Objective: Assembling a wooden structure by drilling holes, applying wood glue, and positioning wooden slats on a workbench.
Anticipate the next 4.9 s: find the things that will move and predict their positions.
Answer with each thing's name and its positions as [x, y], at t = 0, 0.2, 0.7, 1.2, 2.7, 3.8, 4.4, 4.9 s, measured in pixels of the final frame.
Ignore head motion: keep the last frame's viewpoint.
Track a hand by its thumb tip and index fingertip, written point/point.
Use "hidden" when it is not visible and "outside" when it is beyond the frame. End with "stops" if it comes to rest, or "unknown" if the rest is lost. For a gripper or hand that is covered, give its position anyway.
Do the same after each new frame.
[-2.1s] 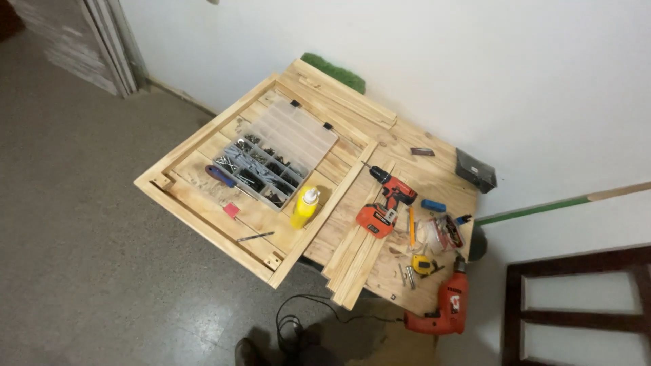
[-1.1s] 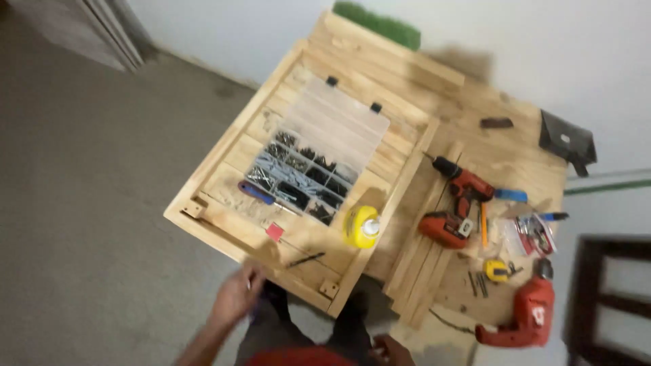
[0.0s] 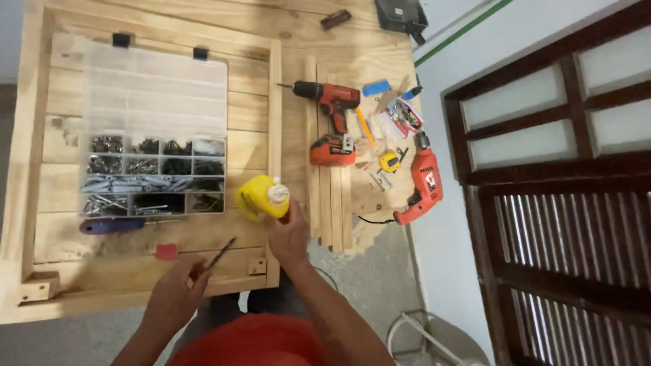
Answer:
yellow wood glue bottle: [261, 197] [238, 210] [249, 191] [283, 220] [305, 248] [385, 237] [387, 201] [384, 201]
left hand: [211, 272]/[205, 258] [241, 244]/[227, 203] [261, 217]/[238, 194] [295, 243]/[266, 200] [285, 281]/[308, 230] [368, 259]/[385, 217] [270, 254]/[258, 236] [94, 138]/[78, 132]
right hand: [265, 214]/[282, 196] [273, 213]/[274, 207] [269, 213]/[270, 199] [311, 197]/[301, 187] [373, 224]/[365, 219] [406, 239]/[417, 219] [390, 202]/[406, 186] [396, 212]/[417, 202]

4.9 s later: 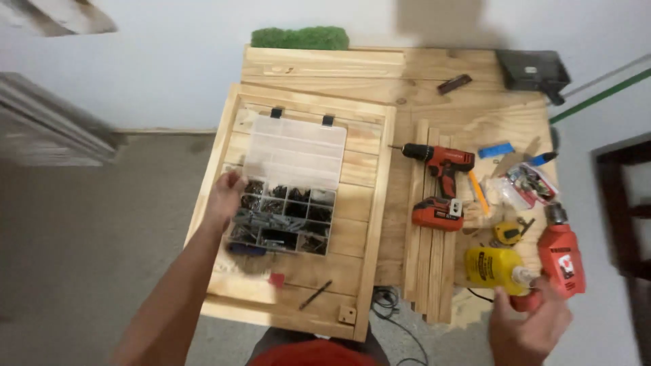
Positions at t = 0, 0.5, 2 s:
clear plastic screw organizer box: [289, 198] [276, 197] [298, 198]
left hand: [245, 176]/[237, 170] [211, 131]/[242, 131] [258, 231]/[260, 206]
right hand: [505, 286]/[536, 280] [355, 309]/[384, 289] [315, 240]/[315, 211]

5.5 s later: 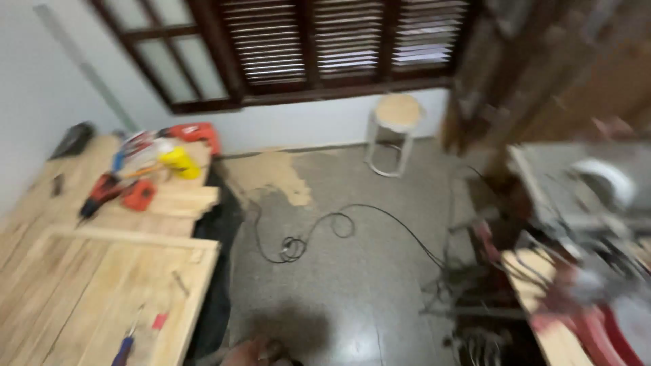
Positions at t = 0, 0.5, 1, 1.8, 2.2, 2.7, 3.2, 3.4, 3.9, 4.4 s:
small red plastic piece: [160, 321] [160, 321] [160, 321] [163, 322] [150, 325] [210, 228] [257, 207] [246, 175] [199, 152] hidden
black drill bit: [180, 283] [180, 283] [180, 283] [194, 298] [171, 279] [215, 216] [265, 195] [254, 166] hidden hidden
blue-handled screwdriver: [124, 349] [124, 349] [124, 349] [124, 349] [124, 349] [129, 343] [177, 255] [181, 230] [183, 181] [178, 181]
left hand: [269, 346]/[265, 343] [198, 353]/[190, 336] [228, 355]/[214, 350] [180, 326]/[171, 325] [171, 315]/[167, 324] [150, 342]/[138, 344] [190, 262]/[190, 260] [193, 234]/[196, 236] [191, 185]/[190, 190] [194, 187]/[188, 188]

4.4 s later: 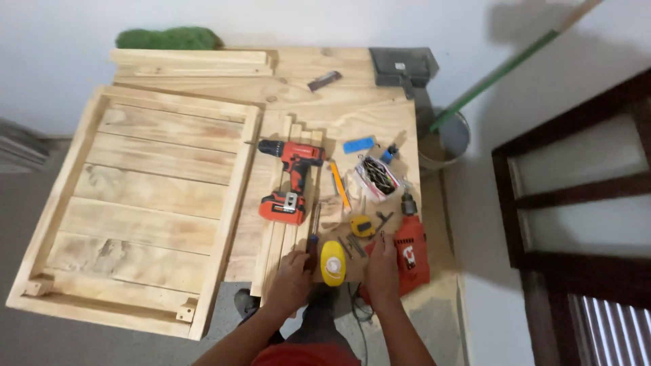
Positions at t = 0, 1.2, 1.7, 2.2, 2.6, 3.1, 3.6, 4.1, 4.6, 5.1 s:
orange cordless drill: [295, 176] [307, 79] [328, 54] [322, 61] stops
narrow pine slat: [282, 226] [282, 226] [282, 226] [282, 226] [282, 226] [283, 219] [270, 228] [196, 224] [106, 200] [104, 187]
narrow pine slat: [293, 229] [293, 229] [293, 229] [293, 229] [293, 229] [294, 221] [284, 228] [212, 227] [143, 208] [186, 203]
left hand: [305, 269]/[307, 256] [320, 75]/[267, 37] [330, 59]/[294, 20] [296, 114]/[286, 78] [246, 291]/[238, 285] [277, 302]/[275, 299] [269, 315]/[268, 307] [168, 363]/[172, 337] [87, 289]/[90, 264] [81, 252]/[82, 238]

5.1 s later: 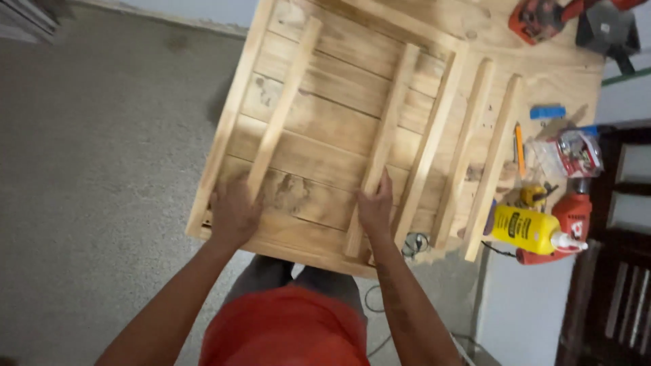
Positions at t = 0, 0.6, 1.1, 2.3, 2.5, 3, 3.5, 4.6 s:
narrow pine slat: [282, 112] [264, 118] [261, 119] [262, 119] [264, 117] [264, 117] [261, 117] [246, 109]
narrow pine slat: [382, 148] [398, 150] [395, 153] [392, 156] stops
left hand: [268, 189]/[250, 169] [251, 194]/[236, 175] [258, 188]/[232, 174] [255, 185]/[237, 177] [255, 187]/[235, 179] [256, 188]/[232, 173] [273, 149]/[244, 113] [255, 161]/[238, 146]
right hand: [356, 190]/[383, 165] [374, 196]/[401, 172] [363, 208]/[392, 185] [355, 247]/[375, 223] [354, 247]/[376, 224] [362, 243]/[379, 228] [253, 238]/[262, 237] [230, 230]/[236, 217]

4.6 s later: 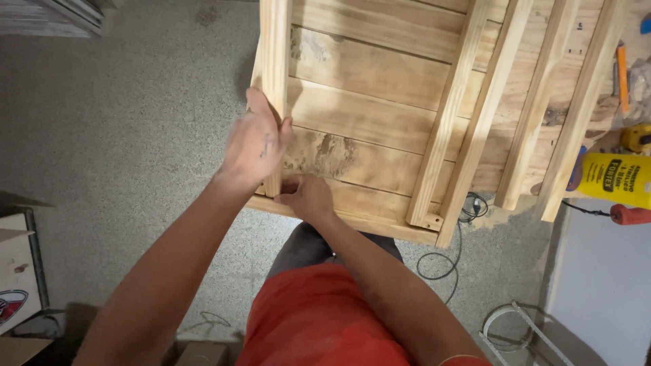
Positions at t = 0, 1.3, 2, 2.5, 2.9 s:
narrow pine slat: [275, 61] [254, 73] [315, 144] [410, 140] [553, 102]
narrow pine slat: [451, 102] [451, 102] [464, 106] [525, 100] [637, 126]
left hand: [290, 120]/[271, 106] [289, 159]/[267, 142] [319, 189]/[306, 165] [412, 179]/[402, 132] [555, 148]/[531, 122]
right hand: [274, 199]/[278, 185] [276, 199]/[280, 185] [412, 189]/[441, 170] [450, 191]/[464, 187] [542, 197]/[544, 189]

